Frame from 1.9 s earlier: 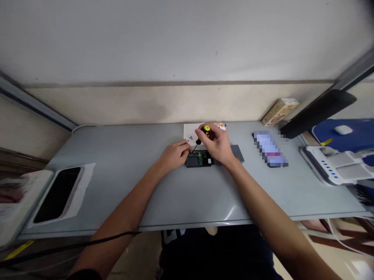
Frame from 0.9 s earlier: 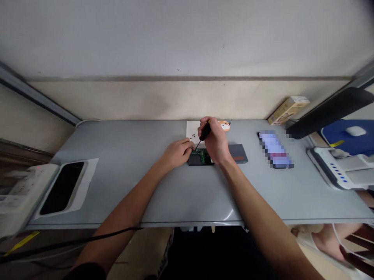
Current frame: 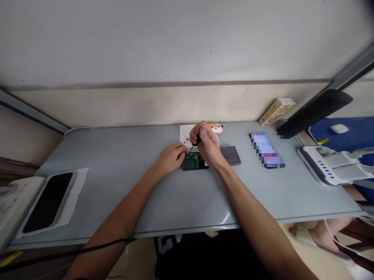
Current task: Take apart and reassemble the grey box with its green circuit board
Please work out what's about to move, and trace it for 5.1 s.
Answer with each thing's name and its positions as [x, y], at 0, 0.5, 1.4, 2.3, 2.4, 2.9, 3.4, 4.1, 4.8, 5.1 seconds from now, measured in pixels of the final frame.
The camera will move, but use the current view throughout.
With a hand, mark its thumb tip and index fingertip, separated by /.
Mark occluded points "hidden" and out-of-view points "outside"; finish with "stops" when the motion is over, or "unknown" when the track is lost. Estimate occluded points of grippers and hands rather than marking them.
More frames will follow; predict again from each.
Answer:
black and yellow screwdriver: [197, 142] [194, 143] [193, 143] [197, 141] [198, 141] [203, 137] [204, 136] [207, 136] [200, 140] [200, 140]
right hand: [204, 124]/[200, 135] [198, 130]/[196, 140] [198, 130]/[195, 140] [210, 122]/[204, 133] [213, 120]/[207, 132] [223, 115]/[215, 129] [224, 115]/[216, 129] [228, 114]/[218, 129] [213, 121]/[207, 133] [213, 122]/[207, 133]

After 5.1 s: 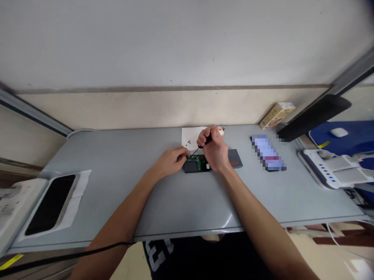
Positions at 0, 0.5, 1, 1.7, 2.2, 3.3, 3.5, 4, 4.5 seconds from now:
black and yellow screwdriver: [202, 145] [197, 146] [191, 144] [199, 142] [199, 145] [198, 141] [206, 141] [215, 142] [214, 143]
right hand: [215, 127]/[210, 138] [205, 128]/[201, 139] [191, 130]/[191, 140] [211, 123]/[200, 134] [202, 127]/[197, 132] [208, 124]/[197, 127] [222, 122]/[212, 128] [224, 127]/[217, 137] [223, 127]/[217, 137]

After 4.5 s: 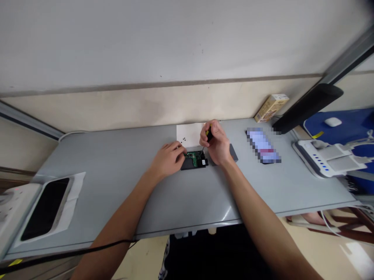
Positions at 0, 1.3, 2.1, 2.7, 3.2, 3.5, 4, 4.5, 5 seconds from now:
black and yellow screwdriver: [207, 138] [214, 135] [199, 140] [194, 139] [194, 137] [189, 139] [222, 143] [228, 152] [210, 153]
grey box cover: [233, 153] [233, 153] [233, 153] [233, 153] [233, 153] [233, 153] [218, 160] [215, 156] [201, 158]
left hand: [181, 153]/[186, 155] [200, 166]/[200, 160] [183, 150]/[185, 154] [182, 155]/[185, 157] [182, 155]/[184, 158] [183, 154]/[185, 158] [184, 173]/[187, 149] [187, 170]/[188, 153] [192, 173]/[196, 147]
right hand: [215, 121]/[210, 131] [209, 123]/[212, 131] [202, 130]/[202, 130] [187, 127]/[194, 133] [186, 128]/[189, 133] [187, 128]/[188, 132] [210, 150]/[209, 140] [221, 164]/[213, 151] [201, 162]/[195, 149]

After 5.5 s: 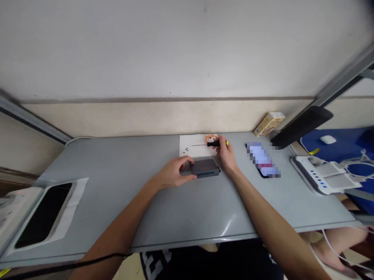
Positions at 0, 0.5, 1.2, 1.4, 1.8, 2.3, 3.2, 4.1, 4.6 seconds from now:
black and yellow screwdriver: [211, 144] [206, 148] [213, 152] [213, 152] [211, 154] [212, 153] [211, 147] [207, 146] [224, 149]
left hand: [196, 178]/[194, 167] [191, 163]/[192, 167] [191, 169]/[194, 161] [191, 169]/[193, 163] [191, 169]/[193, 166] [189, 168]/[191, 166] [190, 167]/[192, 167] [188, 167]/[192, 168] [197, 167]/[201, 161]
right hand: [222, 136]/[215, 143] [214, 140]/[209, 145] [223, 137]/[216, 147] [222, 137]/[216, 148] [220, 137]/[215, 148] [221, 137]/[216, 148] [223, 136]/[215, 144] [220, 137]/[211, 143] [232, 138]/[231, 143]

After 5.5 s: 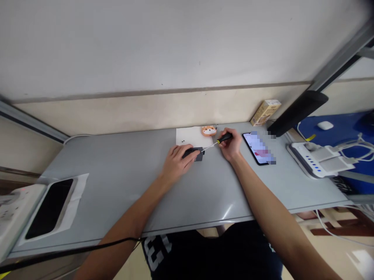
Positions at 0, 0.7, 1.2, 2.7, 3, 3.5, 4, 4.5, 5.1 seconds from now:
black and yellow screwdriver: [219, 141] [205, 137] [203, 138] [207, 141] [205, 143] [205, 143] [199, 140] [200, 138] [213, 141]
grey box base with green circuit board: [196, 156] [194, 157] [194, 156] [195, 161] [195, 161] [195, 161] [195, 160] [193, 160] [187, 159]
grey box cover: [195, 152] [194, 152] [194, 149] [195, 158] [195, 158] [195, 158] [195, 157] [193, 157] [187, 156]
left hand: [192, 157]/[199, 153] [186, 158]/[195, 152] [182, 153]/[184, 151] [175, 145]/[183, 144] [175, 151]/[182, 150] [176, 157]/[185, 155] [177, 157]/[187, 156] [185, 162]/[192, 157] [187, 159]/[191, 153]
right hand: [227, 129]/[226, 134] [213, 128]/[208, 135] [212, 129]/[206, 135] [217, 130]/[213, 136] [214, 131]/[211, 138] [215, 131]/[212, 137] [206, 132]/[203, 137] [208, 131]/[204, 136] [221, 131]/[219, 136]

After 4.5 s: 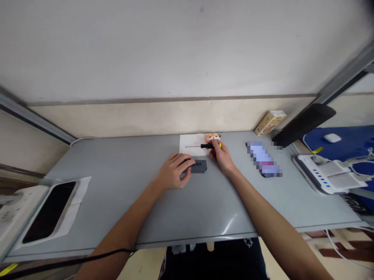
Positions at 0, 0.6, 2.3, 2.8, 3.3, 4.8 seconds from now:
black and yellow screwdriver: [205, 146] [218, 149] hidden [310, 216] [238, 174] [233, 177]
left hand: [188, 169]/[196, 165] [191, 167]/[195, 161] [196, 168]/[203, 162] [190, 170]/[196, 160] [193, 163]/[193, 159] [184, 157]/[189, 156]
right hand: [213, 139]/[208, 143] [226, 140]/[224, 144] unknown

